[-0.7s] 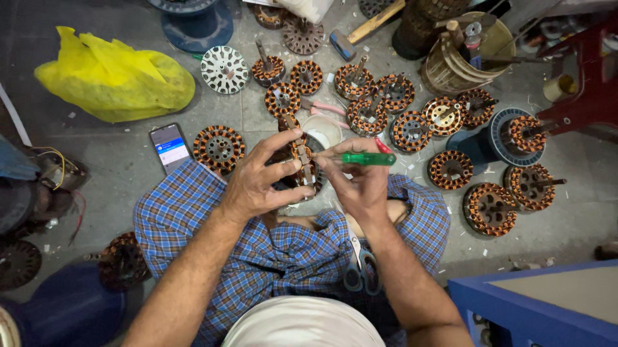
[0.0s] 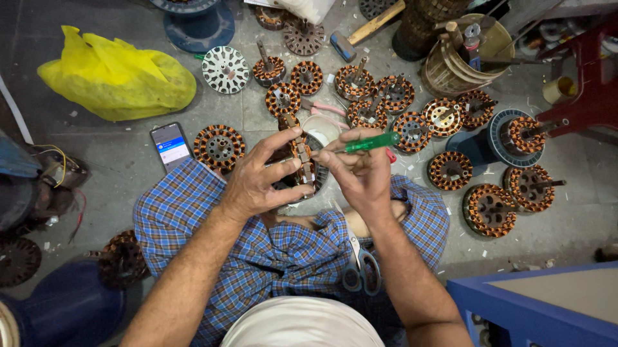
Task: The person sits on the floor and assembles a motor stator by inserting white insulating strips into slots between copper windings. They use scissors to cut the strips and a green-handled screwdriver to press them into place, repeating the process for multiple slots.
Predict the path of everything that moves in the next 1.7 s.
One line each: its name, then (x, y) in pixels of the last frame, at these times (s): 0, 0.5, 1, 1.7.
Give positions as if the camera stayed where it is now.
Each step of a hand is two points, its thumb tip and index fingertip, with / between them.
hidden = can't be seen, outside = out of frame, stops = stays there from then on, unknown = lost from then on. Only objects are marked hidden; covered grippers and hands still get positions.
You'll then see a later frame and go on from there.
copper-wound motor stator: (300, 157) (291, 157) (287, 159) (279, 153)
green-handled screwdriver: (359, 146) (385, 143) (342, 178) hidden
left hand: (311, 196)/(300, 158) (304, 196)/(281, 135) (295, 199)/(275, 125) (276, 179)/(250, 113)
right hand: (327, 155)/(345, 135) (356, 154)/(370, 138) (345, 190)/(346, 175) (343, 180)/(347, 173)

